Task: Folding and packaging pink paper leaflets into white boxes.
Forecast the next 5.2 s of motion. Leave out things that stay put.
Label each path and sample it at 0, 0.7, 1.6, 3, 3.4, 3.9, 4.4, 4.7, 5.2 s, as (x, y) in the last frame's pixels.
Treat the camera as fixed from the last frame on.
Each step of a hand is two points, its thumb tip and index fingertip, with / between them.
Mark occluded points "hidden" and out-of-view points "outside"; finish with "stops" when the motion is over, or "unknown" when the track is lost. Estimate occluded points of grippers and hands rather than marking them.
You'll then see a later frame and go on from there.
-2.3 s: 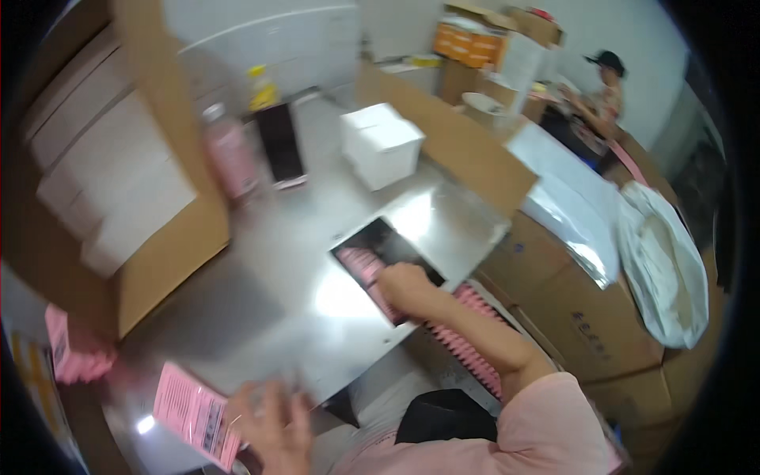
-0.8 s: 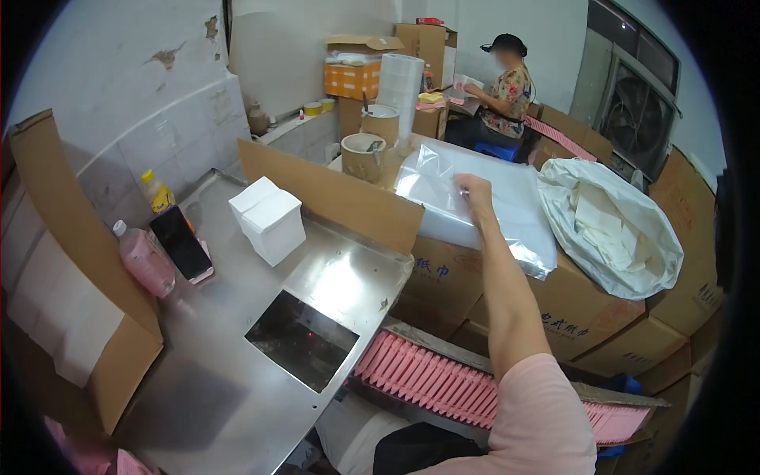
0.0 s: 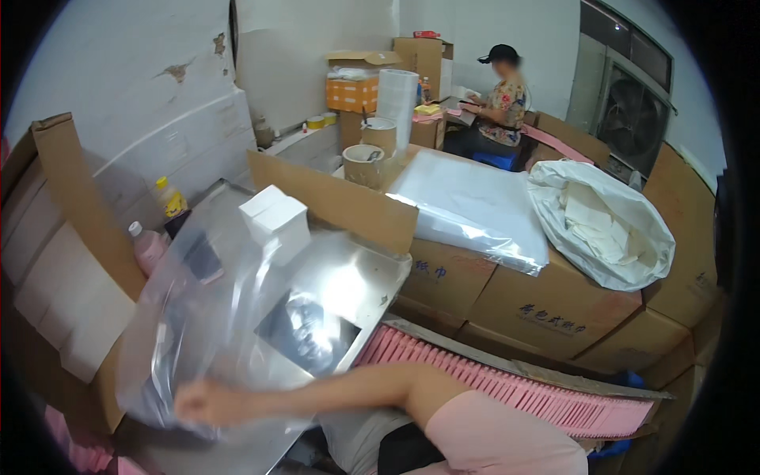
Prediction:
clear plastic bag: (226, 315) (196, 420) (183, 395) (184, 401) (182, 406) (184, 406) (159, 384) (156, 378) (161, 385)
left hand: outside (243, 450)/(204, 428) (212, 417)/(200, 399) (219, 415)/(207, 408) (169, 442)/(161, 436) (243, 455)/(230, 437) (152, 447)/(121, 430) (173, 449)/(151, 434) (159, 458)/(157, 445)
right hand: (194, 419)/(193, 415) (270, 441)/(237, 411) (210, 369)/(191, 346) (220, 398)/(199, 377) (224, 406)/(214, 400) (221, 395)/(217, 390) (243, 304)/(228, 277) (250, 338)/(232, 332) (239, 341)/(238, 339)

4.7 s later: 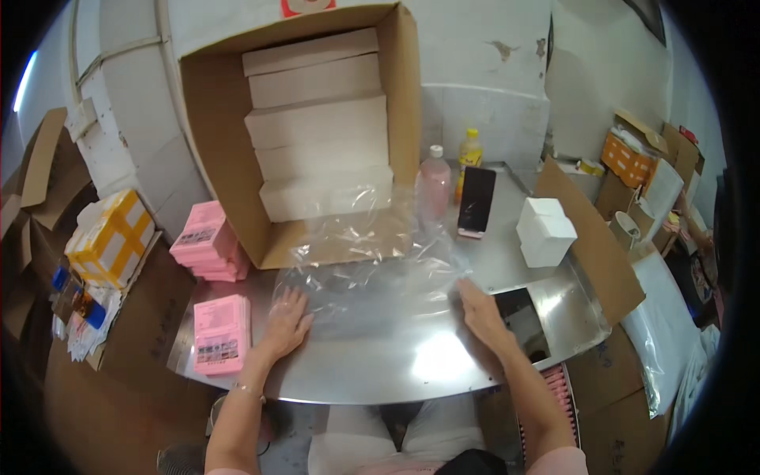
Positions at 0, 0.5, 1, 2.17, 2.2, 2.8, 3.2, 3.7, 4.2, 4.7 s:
clear plastic bag: (370, 264) (369, 272) (375, 276) (483, 342) stops
left hand: (309, 318)/(302, 293) (288, 313)/(295, 303) (281, 315)/(292, 311) outside outside outside outside outside/(548, 466) outside/(548, 473) (529, 444)/(541, 412)

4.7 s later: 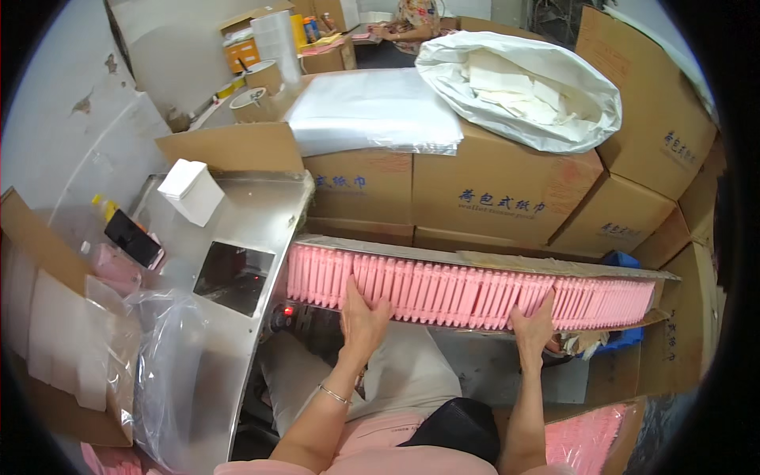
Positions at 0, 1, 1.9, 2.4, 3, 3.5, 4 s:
clear plastic bag: (154, 368) (154, 368) (154, 368) (122, 368) (125, 380) (133, 385) (138, 383)
row of pink tissue packs: (451, 296) (446, 303) (296, 349) (189, 402) (172, 395) (168, 392) (152, 387)
left hand: (382, 302)/(351, 278) (400, 311)/(360, 272) (267, 407)/(203, 393) (195, 461)/(171, 465) (174, 449)/(148, 455) (178, 460)/(164, 448) outside
right hand: (518, 307)/(555, 287) (493, 308)/(528, 284) (380, 338)/(399, 261) (202, 362)/(202, 327) (173, 334)/(184, 298) (186, 325)/(186, 308) (214, 310)/(222, 303)

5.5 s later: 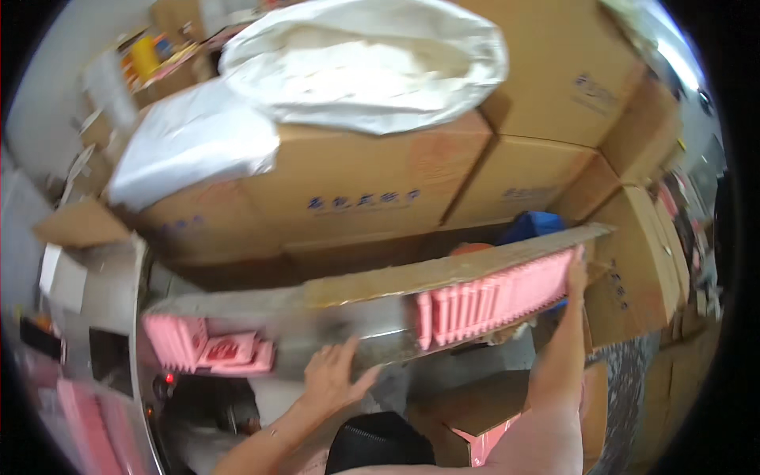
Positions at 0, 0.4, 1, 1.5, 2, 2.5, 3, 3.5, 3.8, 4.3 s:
row of pink tissue packs: (496, 299) (414, 309) (346, 320) (351, 317) (328, 327) (315, 331) (317, 326) (318, 331) (310, 331) (317, 328)
small bunch of pink tissue packs: (570, 267) (522, 275) (489, 279) (490, 280) (476, 294) (463, 307) stops
roll of tape: hidden (534, 265) (504, 277) (505, 278) (492, 287) (486, 297) stops
left hand: (373, 369)/(355, 337) (364, 375)/(311, 334) (227, 355)/(220, 332) (241, 342)/(226, 325) (258, 348)/(208, 319) (252, 340)/(205, 314) (250, 342)/(203, 316) (245, 343)/(200, 315) (242, 344)/(198, 314) (238, 343)/(196, 314)
right hand: (569, 250)/(576, 245) (529, 264)/(524, 276) (491, 270)/(485, 274) (490, 273)/(488, 271) (472, 287)/(480, 279) (304, 360)/(307, 338) (302, 371)/(310, 342) (317, 359)/(330, 328) (375, 321)/(409, 293) (406, 327)/(408, 298)

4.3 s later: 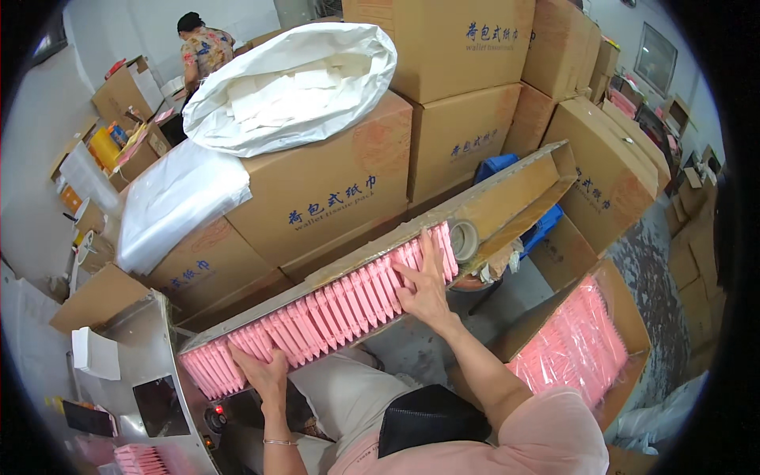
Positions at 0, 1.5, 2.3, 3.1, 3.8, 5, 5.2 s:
clear plastic bag: (145, 461) (145, 461) outside outside hidden hidden hidden
row of pink tissue packs: (140, 461) (140, 461) (140, 461) outside hidden hidden hidden
row of pink tissue packs: (332, 315) (272, 381) outside outside hidden hidden hidden
left hand: (272, 354)/(228, 340) (279, 436)/(206, 449) unknown
right hand: (405, 288)/(398, 263) (337, 346)/(347, 258) outside/(170, 446) (213, 434)/(196, 434) (72, 390)/(73, 382) unknown

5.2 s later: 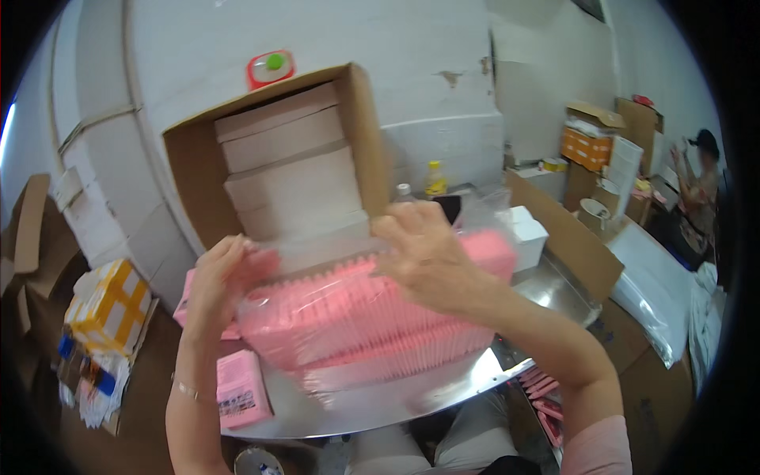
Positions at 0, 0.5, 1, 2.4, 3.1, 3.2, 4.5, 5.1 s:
clear plastic bag: (378, 303) (567, 303) hidden hidden hidden hidden hidden hidden
row of pink tissue packs: (392, 356) (505, 325) hidden hidden hidden hidden hidden hidden
row of pink tissue packs: (374, 303) (558, 282) hidden hidden hidden hidden hidden hidden
stack of white tissues: (525, 237) (525, 237) (525, 237) (525, 237) (525, 237) (525, 237) (537, 266) (541, 264)
pink printed wrapper sheet: (240, 388) (240, 388) (240, 388) (240, 388) (240, 388) (240, 388) (262, 384) (402, 370)
left hand: (236, 240)/(248, 252) (498, 347)/(514, 325) unknown
right hand: (386, 270)/(377, 264) (466, 284)/(481, 282) unknown

